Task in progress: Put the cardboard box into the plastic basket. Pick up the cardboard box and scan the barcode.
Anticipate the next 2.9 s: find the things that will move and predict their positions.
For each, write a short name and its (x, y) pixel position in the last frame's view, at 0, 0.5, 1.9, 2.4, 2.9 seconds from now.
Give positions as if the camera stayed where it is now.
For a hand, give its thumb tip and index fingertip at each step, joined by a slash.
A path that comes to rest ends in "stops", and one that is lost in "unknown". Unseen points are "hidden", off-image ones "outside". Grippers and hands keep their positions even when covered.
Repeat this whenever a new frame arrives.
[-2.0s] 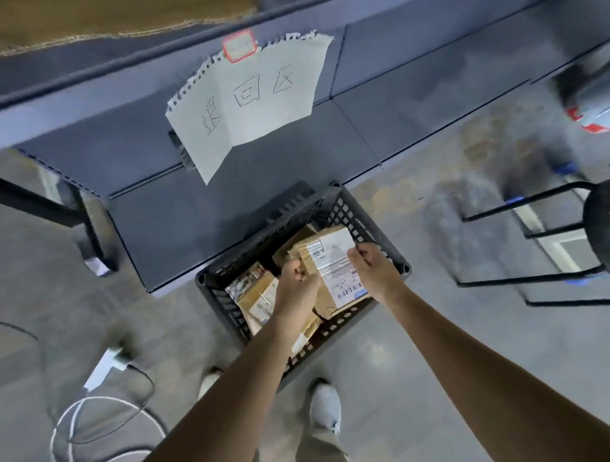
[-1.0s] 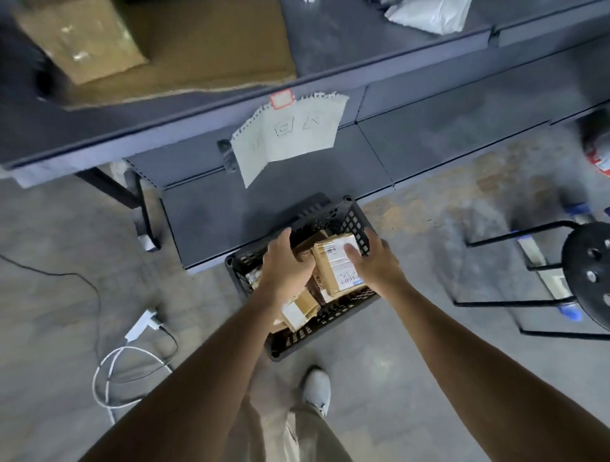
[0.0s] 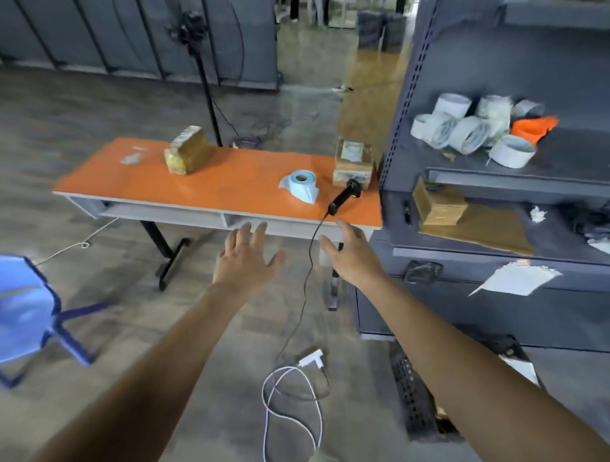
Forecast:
long cardboard box with yellow tape: (187, 150) (187, 150) (203, 137) (228, 143) (255, 150)
left hand: (283, 249)/(260, 219) (220, 170)/(206, 153) (198, 136)/(193, 135) unknown
right hand: (320, 233)/(336, 217) (240, 164)/(257, 157) unknown

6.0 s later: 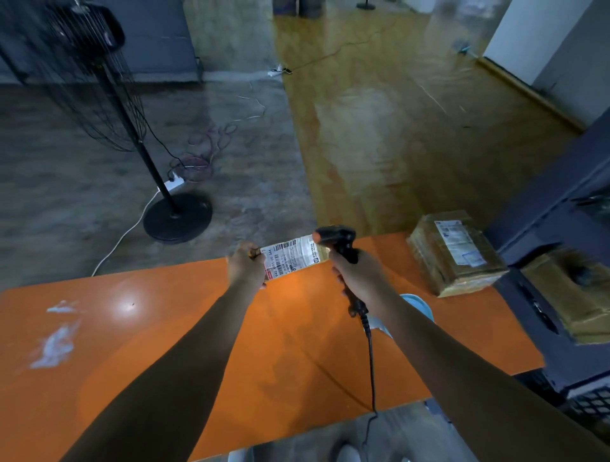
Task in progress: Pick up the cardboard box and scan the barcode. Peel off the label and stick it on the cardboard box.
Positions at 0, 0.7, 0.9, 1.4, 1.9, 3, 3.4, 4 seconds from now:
long cardboard box with yellow tape: (291, 257) (288, 257) (289, 259) (313, 282) (329, 292) (315, 290) stops
black barcode scanner: (345, 262) (335, 272) (338, 271) (372, 277) (409, 288) (485, 323) (488, 324) (493, 362)
light blue label roll: (415, 310) (415, 310) (415, 310) (415, 310) (415, 310) (453, 315) (444, 316) (417, 316)
left hand: (261, 252)/(258, 246) (257, 254)/(258, 246) (258, 255)/(259, 249) (283, 266)/(278, 258) (312, 270)/(299, 252) (426, 311)/(420, 293) (415, 310)/(408, 294) (386, 303)/(381, 277)
right hand: (331, 254)/(332, 268) (319, 263)/(317, 268) (323, 263)/(321, 268) (354, 265)/(352, 276) (390, 273)/(390, 289) (464, 316)/(472, 324) (470, 312)/(484, 316) (415, 311)/(427, 305)

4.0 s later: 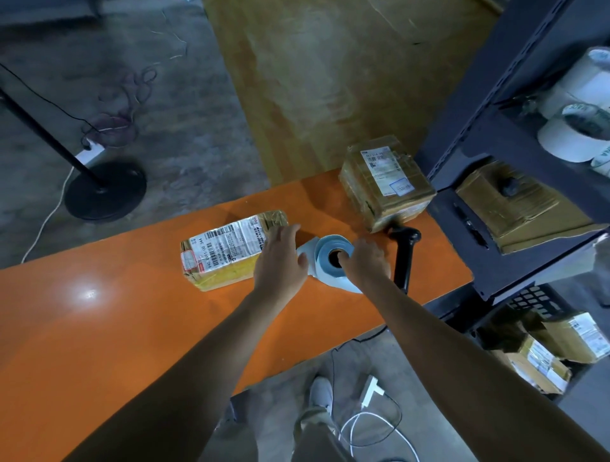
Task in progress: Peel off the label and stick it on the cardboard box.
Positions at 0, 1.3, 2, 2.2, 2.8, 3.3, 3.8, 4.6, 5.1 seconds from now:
light blue label roll: (334, 259) (355, 240) (358, 237) (357, 237) (358, 239) (356, 235) (355, 237) (349, 248) (357, 254)
small white sticker label: hidden (344, 241) (358, 238) (359, 239) (356, 238) (354, 237) (355, 237) (340, 233) (346, 228)
left hand: (304, 250)/(296, 223) (337, 221)/(335, 230) (342, 221)/(339, 230) (343, 223)/(340, 231) (337, 222)/(335, 229) (339, 219)/(336, 227) (335, 221)/(334, 229) (327, 232)/(335, 236) (331, 217)/(332, 226)
right hand: (342, 252)/(357, 243) (377, 218)/(369, 208) (370, 231)/(370, 218) (373, 229)/(370, 217) (379, 230)/(377, 229) (372, 227)/(371, 221) (374, 225)/(374, 228) (358, 235)/(359, 237) (363, 231)/(359, 232)

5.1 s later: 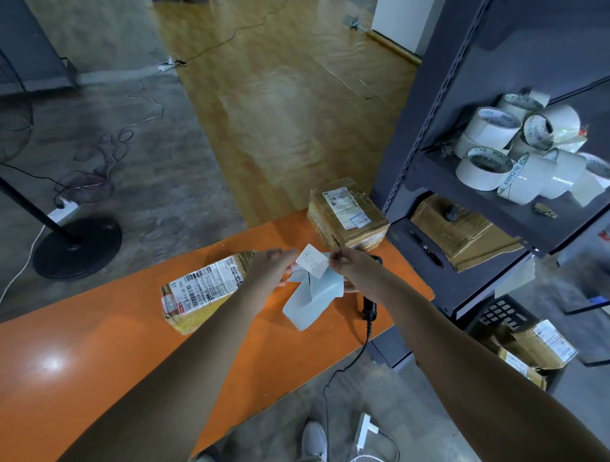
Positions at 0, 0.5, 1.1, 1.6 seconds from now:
light blue label roll: (320, 281) (320, 279) (317, 285) (309, 298)
small white sticker label: (313, 260) (306, 259) (284, 260) (250, 265)
left hand: (297, 251)/(299, 259) (288, 260)/(288, 262) (272, 271)/(273, 272) (234, 270)/(241, 271)
right hand: (327, 262)/(324, 262) (322, 268)/(323, 260) (313, 288)/(315, 279) (268, 275)/(276, 252)

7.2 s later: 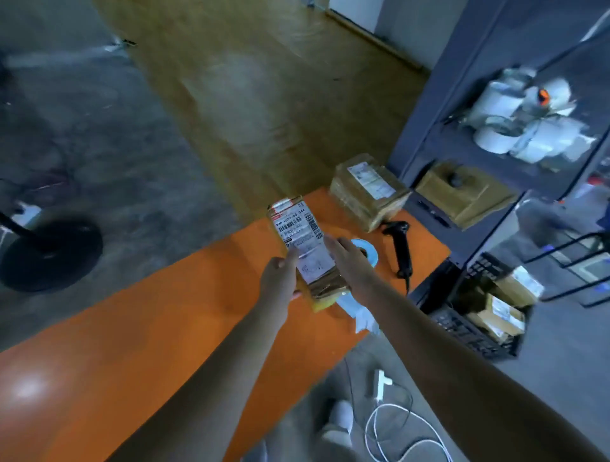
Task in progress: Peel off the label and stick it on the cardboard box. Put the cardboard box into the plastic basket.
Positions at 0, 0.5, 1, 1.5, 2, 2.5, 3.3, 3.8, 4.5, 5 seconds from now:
long cardboard box with yellow tape: (307, 251) (459, 304) outside outside outside outside (591, 303) (510, 298) (504, 303) (505, 304)
small white sticker label: (315, 264) (476, 329) outside outside outside outside hidden hidden hidden hidden
left hand: (296, 246)/(295, 260) (469, 299)/(457, 308) outside outside outside outside outside/(608, 309) (534, 311)/(536, 320) (530, 309)/(513, 319) (568, 294)/(542, 299)
right hand: (323, 237)/(327, 255) (503, 306)/(491, 313) outside outside outside outside outside/(604, 296) (534, 301)/(530, 291) (528, 303)/(520, 286) (571, 286)/(559, 268)

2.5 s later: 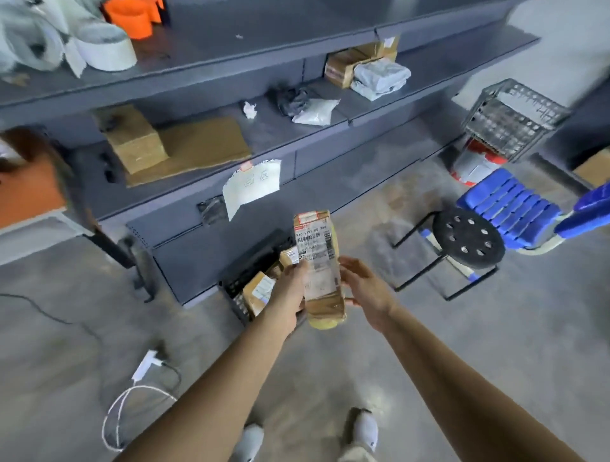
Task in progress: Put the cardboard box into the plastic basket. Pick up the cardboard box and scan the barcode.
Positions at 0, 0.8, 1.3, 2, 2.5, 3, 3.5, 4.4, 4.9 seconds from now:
long cardboard box with yellow tape: (319, 268) (302, 284) (275, 278) (273, 285) stops
left hand: (305, 260)/(315, 266) (309, 284)/(299, 291) (272, 292)/(275, 303) (275, 291)/(261, 301) (276, 272)/(249, 276) (275, 260)/(221, 251) outside outside outside
right hand: (338, 264)/(333, 264) (303, 283)/(306, 275) (273, 281)/(286, 271) (274, 284)/(284, 265) (286, 263)/(294, 243) (291, 237)/(296, 207) (10, 362)/(35, 294) outside outside

